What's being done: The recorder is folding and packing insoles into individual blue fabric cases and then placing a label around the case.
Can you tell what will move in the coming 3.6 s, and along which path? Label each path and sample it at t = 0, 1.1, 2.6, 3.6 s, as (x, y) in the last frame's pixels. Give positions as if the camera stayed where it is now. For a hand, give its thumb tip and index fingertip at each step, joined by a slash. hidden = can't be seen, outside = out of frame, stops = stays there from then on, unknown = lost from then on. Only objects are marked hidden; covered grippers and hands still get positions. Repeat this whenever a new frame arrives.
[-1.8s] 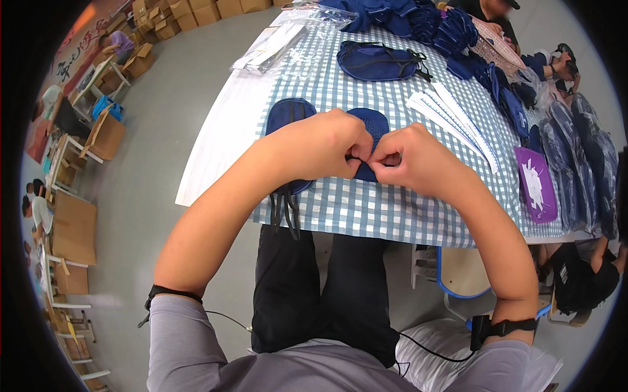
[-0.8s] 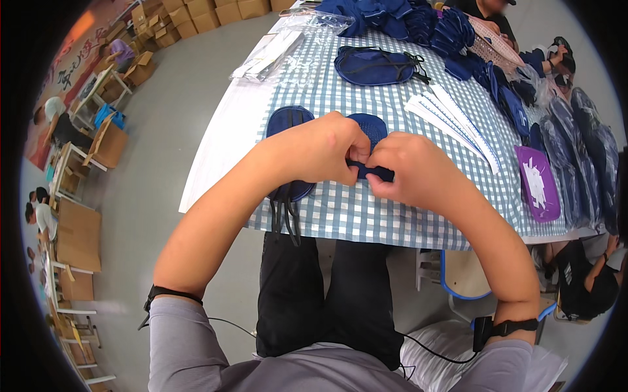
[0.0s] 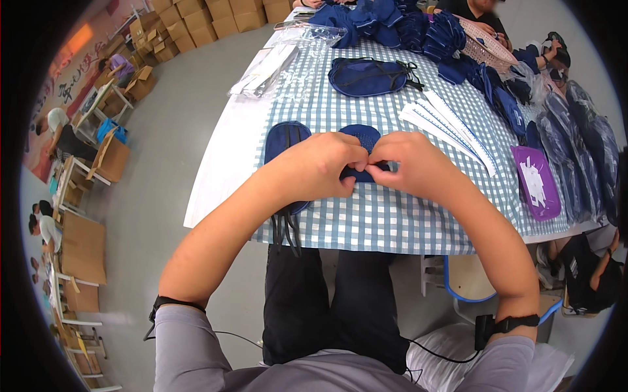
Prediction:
navy fabric insole: (365, 157) (362, 154) (364, 145) (365, 139)
left hand: (344, 181)/(355, 169) (343, 170)/(354, 157) (344, 152)/(351, 142) (347, 143)/(355, 133)
right hand: (369, 170)/(372, 166) (375, 157)/(379, 158) (373, 153)/(373, 142) (372, 134)/(369, 131)

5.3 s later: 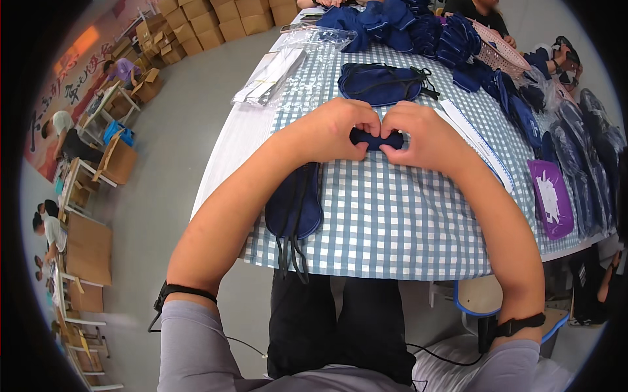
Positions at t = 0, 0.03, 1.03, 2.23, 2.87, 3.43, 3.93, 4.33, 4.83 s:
navy fabric insole: (376, 141) (376, 140) (373, 129) (390, 137) (393, 144) (377, 152) (376, 166) (365, 149) (295, 201)
left hand: (359, 149)/(372, 135) (360, 148)/(373, 134) (357, 138)/(369, 123) (348, 141)/(379, 135) (364, 153)/(382, 137) (365, 159)/(366, 146) (363, 166)/(365, 157) (319, 153)/(312, 128) (302, 255)/(302, 237)
right hand: (384, 150)/(386, 138) (384, 149)/(385, 137) (383, 142)/(382, 122) (398, 138)/(385, 128) (403, 135)/(384, 140) (380, 157)/(381, 150) (379, 168)/(381, 163) (370, 157)/(370, 141) (295, 205)/(305, 196)

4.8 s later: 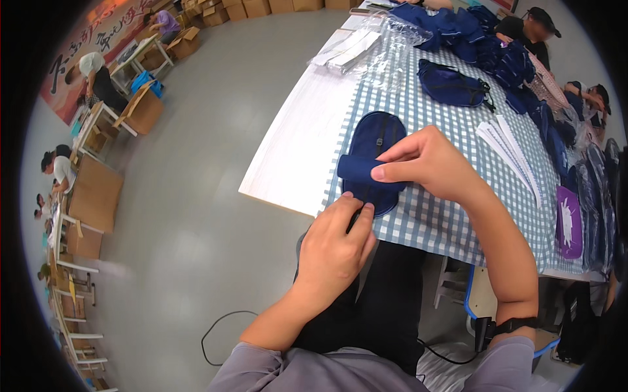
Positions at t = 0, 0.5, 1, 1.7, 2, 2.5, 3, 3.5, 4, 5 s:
navy fabric insole: (370, 171) (366, 192) (361, 196) (363, 195) (361, 193) (362, 192) (363, 197) stops
navy satin case with black straps: (374, 157) (373, 164) stops
left hand: (361, 226)/(368, 208) (359, 233)/(366, 210) (353, 238)/(359, 223) (363, 127)/(360, 122) (362, 124)/(360, 119) (361, 246)/(359, 220) (351, 255)/(366, 235) (347, 272)/(356, 251) (336, 239)/(363, 223) (349, 179)/(354, 181)
right hand: (373, 174)/(377, 169) (372, 194)/(375, 188) (365, 197)/(368, 190) (368, 199)/(371, 189) (366, 195)/(371, 188) (367, 194)/(370, 187) (367, 196)/(371, 192) stops

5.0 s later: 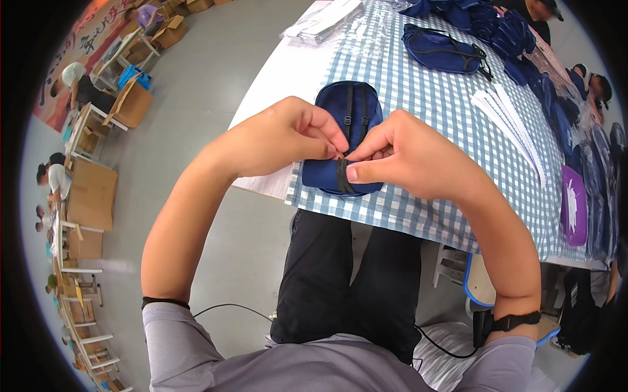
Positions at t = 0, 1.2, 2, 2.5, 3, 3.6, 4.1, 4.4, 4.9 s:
navy fabric insole: (339, 175) (351, 181) (347, 179) (346, 176) (345, 175) (344, 164) hidden hidden hidden
left hand: (328, 155)/(334, 156) (329, 198)/(342, 181) (323, 194)/(343, 172) (323, 191)/(342, 166) (322, 190)/(342, 165) (325, 180)/(339, 158) (329, 160)/(338, 148) (326, 160)/(334, 147) (330, 152)/(337, 148)
right hand: (350, 175)/(353, 170) (367, 176)/(364, 183) (372, 135)/(372, 142) (378, 107)/(379, 112) (380, 142)/(383, 131) (357, 186)/(356, 166) (362, 163)/(357, 152) (362, 161)/(357, 152) (360, 151)/(358, 146)

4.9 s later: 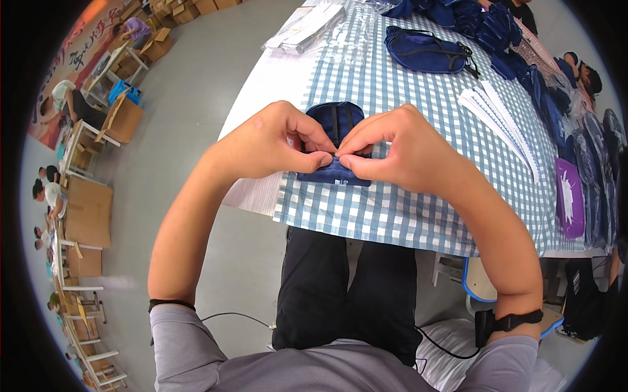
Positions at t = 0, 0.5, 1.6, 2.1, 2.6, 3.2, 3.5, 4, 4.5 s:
left hand: (316, 165)/(323, 159) (314, 173)/(319, 160) (309, 168)/(319, 151) (314, 146)/(323, 139) (315, 160)/(325, 140) (315, 162)/(327, 142) (313, 172)/(328, 153) (318, 167)/(330, 153) (322, 154)/(331, 147)
right hand: (346, 162)/(344, 156) (344, 171)/(339, 161) (354, 141)/(354, 135) (347, 146)/(346, 140) (347, 138)/(344, 135) (349, 140)/(350, 140) (349, 153)/(349, 157) (347, 153)/(349, 151) (347, 151)/(345, 143)

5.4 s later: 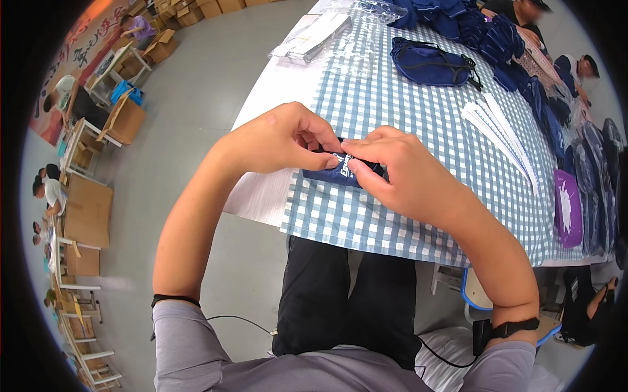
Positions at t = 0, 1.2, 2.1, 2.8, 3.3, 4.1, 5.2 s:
navy satin case with black straps: (342, 167) (343, 168) (341, 163) (345, 157) (347, 154) (347, 136) (394, 96)
left hand: (326, 168)/(333, 158) (315, 183)/(337, 162) (322, 174)/(335, 154) (326, 165)/(336, 149) (323, 167)/(340, 153) (326, 150)/(348, 124) (365, 100)/(387, 79)
right hand: (351, 170)/(346, 158) (351, 161)/(356, 110) (355, 149)/(353, 115) (357, 161)/(355, 148) (355, 145)/(352, 142) (364, 148)/(360, 128) (405, 108)/(396, 89)

